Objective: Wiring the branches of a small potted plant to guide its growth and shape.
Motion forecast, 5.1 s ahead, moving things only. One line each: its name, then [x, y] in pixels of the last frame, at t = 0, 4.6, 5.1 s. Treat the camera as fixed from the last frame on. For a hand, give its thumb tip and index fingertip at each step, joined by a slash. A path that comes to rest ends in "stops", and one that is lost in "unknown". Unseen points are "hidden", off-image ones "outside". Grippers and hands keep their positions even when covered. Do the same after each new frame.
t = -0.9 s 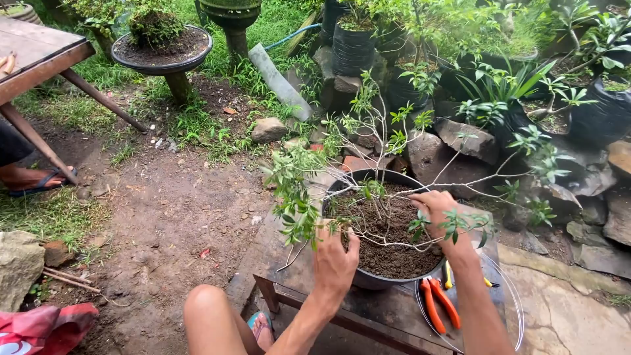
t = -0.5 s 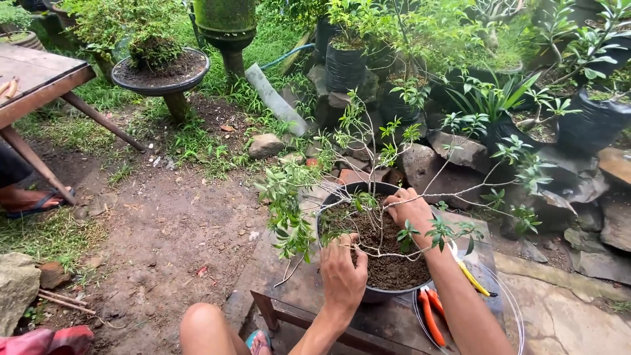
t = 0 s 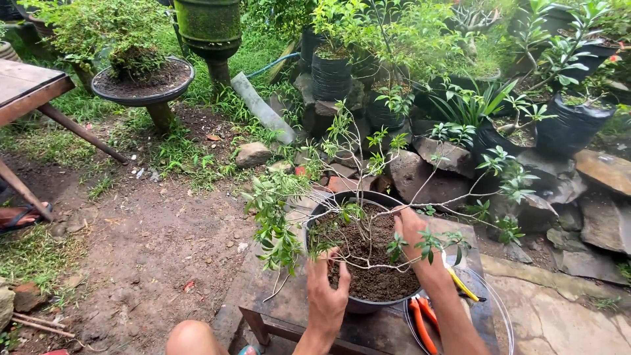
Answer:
left hand: [344, 265]/[339, 251] [335, 269]/[329, 256] [339, 279]/[317, 266]

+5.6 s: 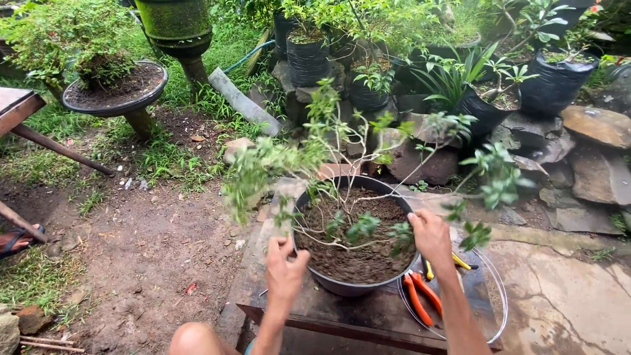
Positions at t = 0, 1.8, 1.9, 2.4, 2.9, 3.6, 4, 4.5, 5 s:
left hand: [302, 251]/[291, 248] [300, 212]/[296, 217] [296, 219]/[296, 215] [297, 266]/[297, 262] [279, 226]/[289, 225] [333, 254]/[338, 238] [373, 247]/[370, 227] [374, 240]/[369, 225] [389, 255]/[385, 267]
right hand: [412, 215]/[411, 217] [409, 264]/[401, 274] [407, 252]/[399, 264] [408, 220]/[405, 213] [406, 259]/[423, 245] [476, 349]/[465, 333] [506, 342]/[497, 315] [524, 334]/[513, 312] [466, 312]/[455, 287]

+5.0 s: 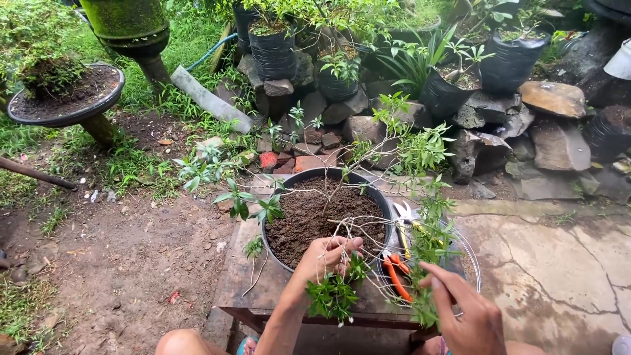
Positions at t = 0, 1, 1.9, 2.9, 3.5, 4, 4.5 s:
left hand: [358, 241]/[357, 254] [337, 236]/[335, 230] [346, 237]/[341, 225] [346, 234]/[343, 226] [342, 241]/[344, 223] [330, 233]/[342, 218] [342, 234]/[342, 222]
right hand: [433, 287]/[422, 265] [388, 255]/[383, 236] [381, 252]/[363, 228] [372, 247]/[357, 228] [371, 253]/[358, 229] [381, 248]/[361, 225] [376, 247]/[360, 228]

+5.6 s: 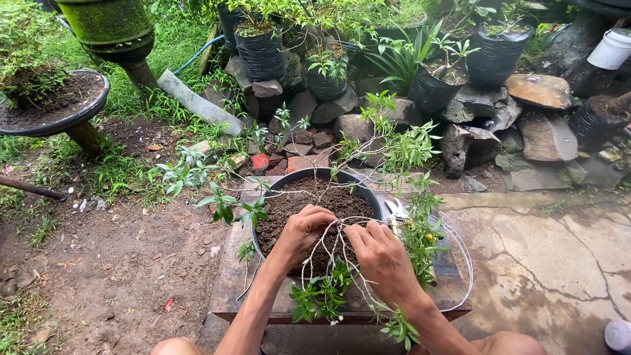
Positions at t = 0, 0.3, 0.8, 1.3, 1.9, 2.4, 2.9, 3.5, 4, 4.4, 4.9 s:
left hand: [330, 227]/[337, 220] [332, 228]/[338, 222] [330, 226]/[338, 220] [330, 234]/[337, 219] [333, 233]/[336, 222] [330, 231]/[338, 219] [319, 217]/[340, 210] [334, 226]/[330, 225] [337, 230]/[333, 231] [335, 235]/[338, 229] [326, 219]/[334, 221]
right hand: [363, 242]/[348, 227] [363, 245]/[348, 231] [358, 245]/[345, 229] [347, 246]/[343, 235] [342, 247]/[339, 224] [345, 245]/[337, 237] [346, 244]/[345, 250] [345, 242]/[334, 230] [345, 242]/[332, 237] [346, 238]/[336, 221] [349, 242]/[337, 222]

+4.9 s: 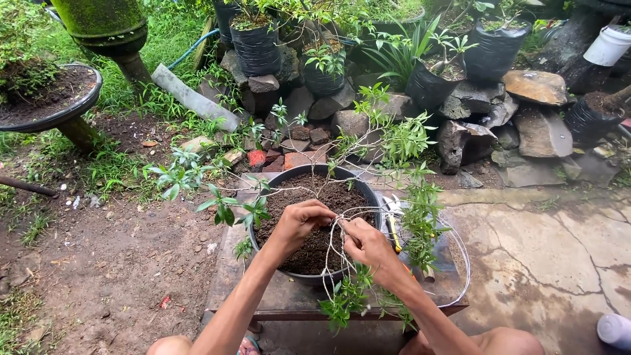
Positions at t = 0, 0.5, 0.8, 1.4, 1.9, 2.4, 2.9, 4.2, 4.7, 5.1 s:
left hand: [326, 217]/[334, 219] [323, 216]/[336, 219] [320, 218]/[335, 220] [320, 219]/[330, 222] [328, 224]/[330, 224] [340, 224]/[328, 223] [336, 225]/[328, 225] stops
right hand: [349, 240]/[337, 220] [348, 238]/[337, 223] [349, 239]/[338, 228] [350, 238]/[339, 225] [349, 238]/[338, 224] [348, 240]/[345, 216] [344, 239]/[340, 222] [347, 239]/[337, 233] [352, 233]/[341, 233] [350, 244]/[347, 232]

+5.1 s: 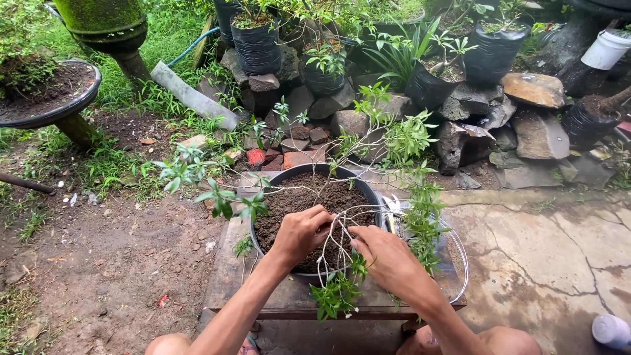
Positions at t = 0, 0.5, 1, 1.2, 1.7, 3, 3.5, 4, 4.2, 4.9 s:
right hand: [351, 242]/[347, 230] [350, 248]/[355, 243] [343, 230]/[357, 234] [340, 224]/[353, 227] [347, 231]/[350, 232] [369, 253]/[350, 236] [367, 252]/[356, 250] [367, 261]/[353, 255] [363, 256]/[353, 249] [433, 259]/[415, 261]

